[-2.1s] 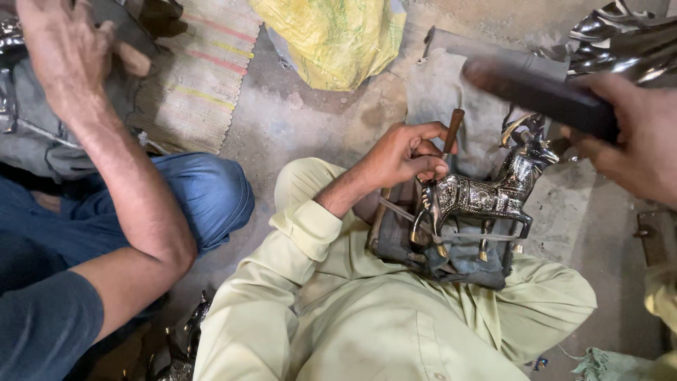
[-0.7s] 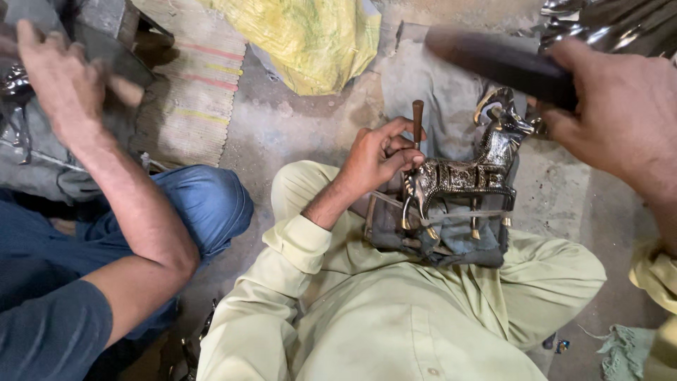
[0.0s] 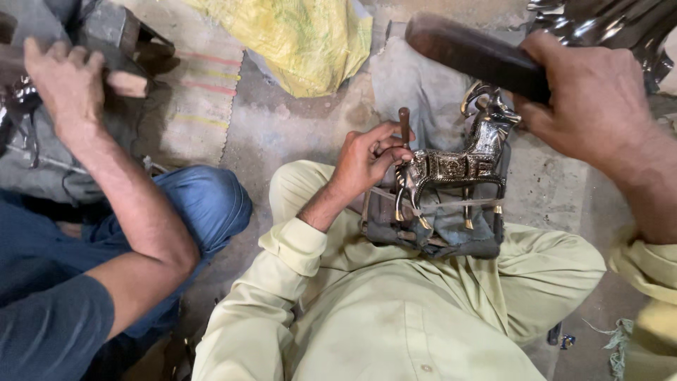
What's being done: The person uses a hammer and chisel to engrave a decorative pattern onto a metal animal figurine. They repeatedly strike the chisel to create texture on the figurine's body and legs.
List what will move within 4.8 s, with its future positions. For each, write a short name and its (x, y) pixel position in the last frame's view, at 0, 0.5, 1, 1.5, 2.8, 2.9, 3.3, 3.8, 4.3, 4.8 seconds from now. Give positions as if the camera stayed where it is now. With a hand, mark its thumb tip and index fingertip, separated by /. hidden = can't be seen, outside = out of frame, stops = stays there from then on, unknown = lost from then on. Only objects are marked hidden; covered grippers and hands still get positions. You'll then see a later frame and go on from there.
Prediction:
dark wooden mallet bar: (513, 72) (515, 99) (517, 97) (516, 95) (523, 100) (525, 115) (525, 111) (526, 123) (538, 121) (544, 112)
small brown-handled chisel: (405, 133) (406, 138) (407, 137) (405, 131) (412, 138) (415, 150) (415, 151) (416, 156) (416, 163) (422, 162)
left hand: (403, 151)/(408, 133) (403, 154)/(406, 136) (404, 153)/(406, 134) (402, 154)/(404, 135) (413, 159)/(407, 136) (414, 167)/(410, 147) (415, 169)/(411, 148) (412, 171)/(412, 150) (415, 178)/(415, 159) (418, 178)/(420, 151)
right hand: (525, 117)/(517, 75) (526, 113)/(520, 81) (528, 115)/(520, 79) (522, 111)/(523, 78) (527, 117)/(529, 85) (534, 132)/(529, 103) (532, 137)/(529, 108) (536, 132)/(534, 104) (547, 136)/(547, 104) (544, 139)/(539, 110)

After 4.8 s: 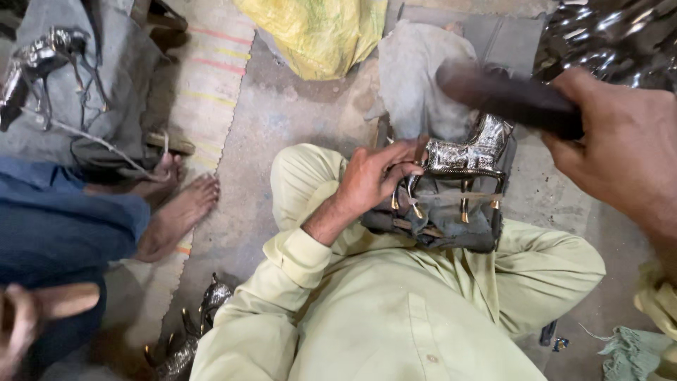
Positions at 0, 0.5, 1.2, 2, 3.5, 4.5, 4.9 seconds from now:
dark wooden mallet bar: (545, 108) (536, 128) (541, 151) (545, 166) (503, 36) (507, 65) (501, 91)
small brown-handled chisel: (420, 152) (420, 150) (428, 165) (395, 137) (409, 105) (406, 121) (408, 125)
left hand: (415, 168)/(418, 141) (415, 165)/(417, 143) (422, 178)/(422, 157) (407, 157)/(402, 144) (410, 130)/(414, 112) (407, 146)/(402, 125) (404, 145)/(402, 122)
right hand: (543, 136)/(539, 105) (551, 140)/(551, 106) (552, 154)/(553, 128) (551, 182)/(553, 153) (511, 79)/(512, 39) (516, 98)/(518, 61) (520, 113)/(515, 76)

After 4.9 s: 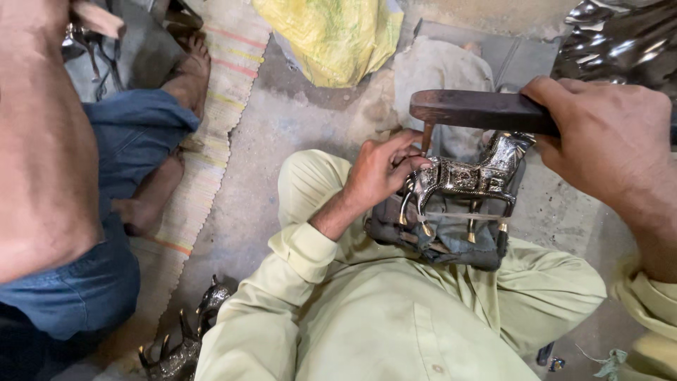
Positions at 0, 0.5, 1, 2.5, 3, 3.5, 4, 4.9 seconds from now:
dark wooden mallet bar: (531, 114) (540, 127) (549, 143) (574, 138) (568, 262) (484, 307) stops
small brown-handled chisel: (426, 141) (426, 149) (429, 158) (434, 167) (350, 158) (404, 223) (412, 235) (411, 250)
thin grey cord: (460, 215) (460, 215) (460, 215) (460, 215) (460, 215) (463, 222) (464, 223) (451, 244)
left hand: (421, 160)/(421, 137) (426, 170)/(423, 148) (427, 176)/(423, 153) (433, 190)/(429, 167) (357, 174)/(359, 166) (422, 235)/(416, 211) (427, 247)/(417, 216) (419, 248)/(403, 246)
right hand: (544, 137)/(541, 99) (548, 144)/(544, 104) (554, 157)/(550, 119) (561, 159)/(565, 130) (538, 257)/(548, 254) (498, 234)/(506, 218) (498, 229)/(507, 221) (520, 220)/(506, 218)

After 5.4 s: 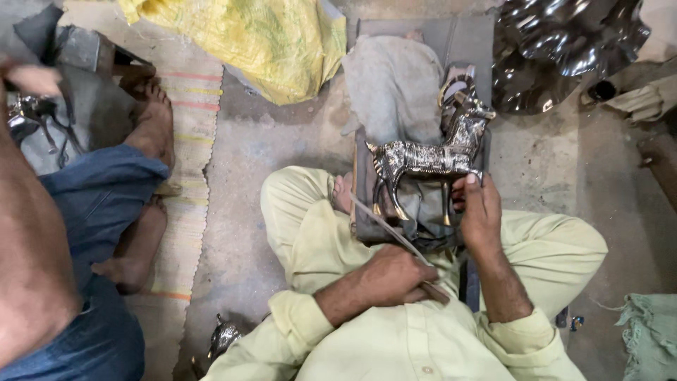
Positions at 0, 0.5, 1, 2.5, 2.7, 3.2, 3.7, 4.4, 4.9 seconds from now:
dark wooden mallet bar: (472, 280) (472, 280) (472, 280) (472, 280) (472, 280) (472, 280) (472, 280) (471, 271) (511, 266)
small brown-handled chisel: (428, 288) (364, 189) (413, 203) (356, 193) (351, 170) (339, 103) (353, 146) (315, 143) (351, 140)
engraved metal goat figurine: (434, 160) (433, 169) (438, 138) (424, 121) stops
thin grey cord: (400, 238) (413, 247) hidden (415, 207) (389, 165) (427, 182) (422, 185) (459, 185) (459, 185)
left hand: (428, 298)/(427, 283) (386, 205)/(373, 196) (408, 211)/(399, 198) (365, 202)/(360, 196) (349, 129)/(347, 143) (368, 118)/(358, 118) (357, 137)/(352, 122) (321, 150)/(321, 138) (364, 152)/(360, 127)
right hand: (474, 176)/(460, 184) (476, 186)/(460, 193) (513, 160)/(495, 142) (450, 216)/(460, 221) (444, 186)/(457, 196) (446, 185)/(458, 170) (447, 185)/(452, 181) (468, 256)/(492, 239) (516, 258)/(508, 242)

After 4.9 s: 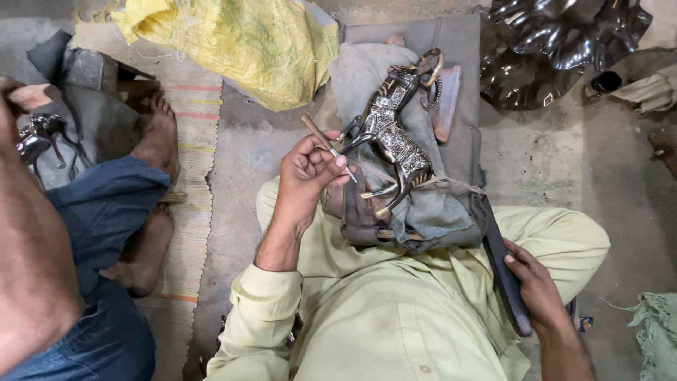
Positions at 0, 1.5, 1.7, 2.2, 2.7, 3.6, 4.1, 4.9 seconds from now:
dark wooden mallet bar: (504, 267) (597, 118) (578, 132) (587, 122) (594, 113) (574, 130) (581, 126) (564, 129)
small brown-handled chisel: (329, 147) (469, 137) (469, 138) (466, 141) (463, 137) (458, 141) (454, 141) (441, 150)
left hand: (342, 158)/(338, 134) (456, 159)/(458, 134) (449, 158)/(456, 136) (454, 159)/(455, 139) (451, 161)/(451, 137) (445, 162)/(444, 141) (441, 165)/(446, 135) (431, 169)/(434, 148)
right hand: (508, 258)/(501, 242) (566, 144)/(586, 105) (568, 156)/(581, 123) (572, 149)/(598, 133) (574, 143)/(597, 117) (581, 148)/(584, 123) (582, 143)/(587, 123) (579, 140)/(584, 119)

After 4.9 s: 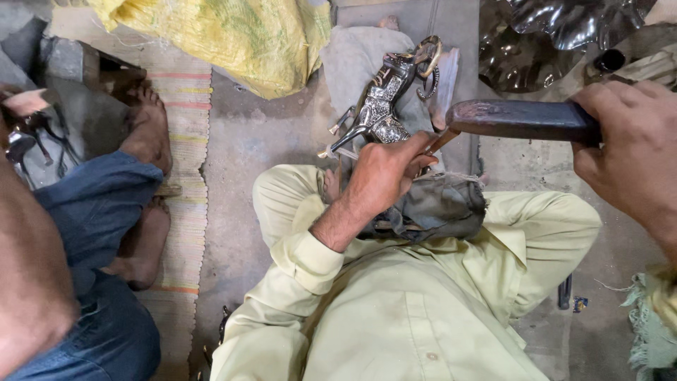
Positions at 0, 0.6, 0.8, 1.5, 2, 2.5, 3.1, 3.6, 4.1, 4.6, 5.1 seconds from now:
dark wooden mallet bar: (566, 122) (556, 117) (553, 118) (561, 106) (535, 116) (528, 119) (535, 101) (534, 108) (567, 103) (538, 128) (543, 134)
small brown-handled chisel: (438, 143) (427, 146) (424, 150) (418, 153) (404, 155) (395, 162) (400, 160) (400, 166) (403, 164) (410, 161) (414, 159)
left hand: (428, 162)/(431, 141) (414, 163)/(421, 141) (415, 163)/(416, 144) (408, 166)/(411, 146) (407, 166)/(405, 151) (406, 168)/(398, 154) (401, 171)/(398, 156) (399, 176)/(398, 161) (392, 180)/(401, 158) (405, 177)/(407, 160) (406, 175)/(410, 157)
right hand: (580, 131)/(586, 109) (570, 122)/(575, 99) (575, 126)/(570, 102) (556, 121)/(558, 98) (563, 123)/(552, 92) (562, 128)/(547, 104) (534, 113)/(532, 85) (546, 113)/(538, 86) (539, 122)/(546, 96) (566, 146)/(560, 116) (556, 144)/(561, 119)

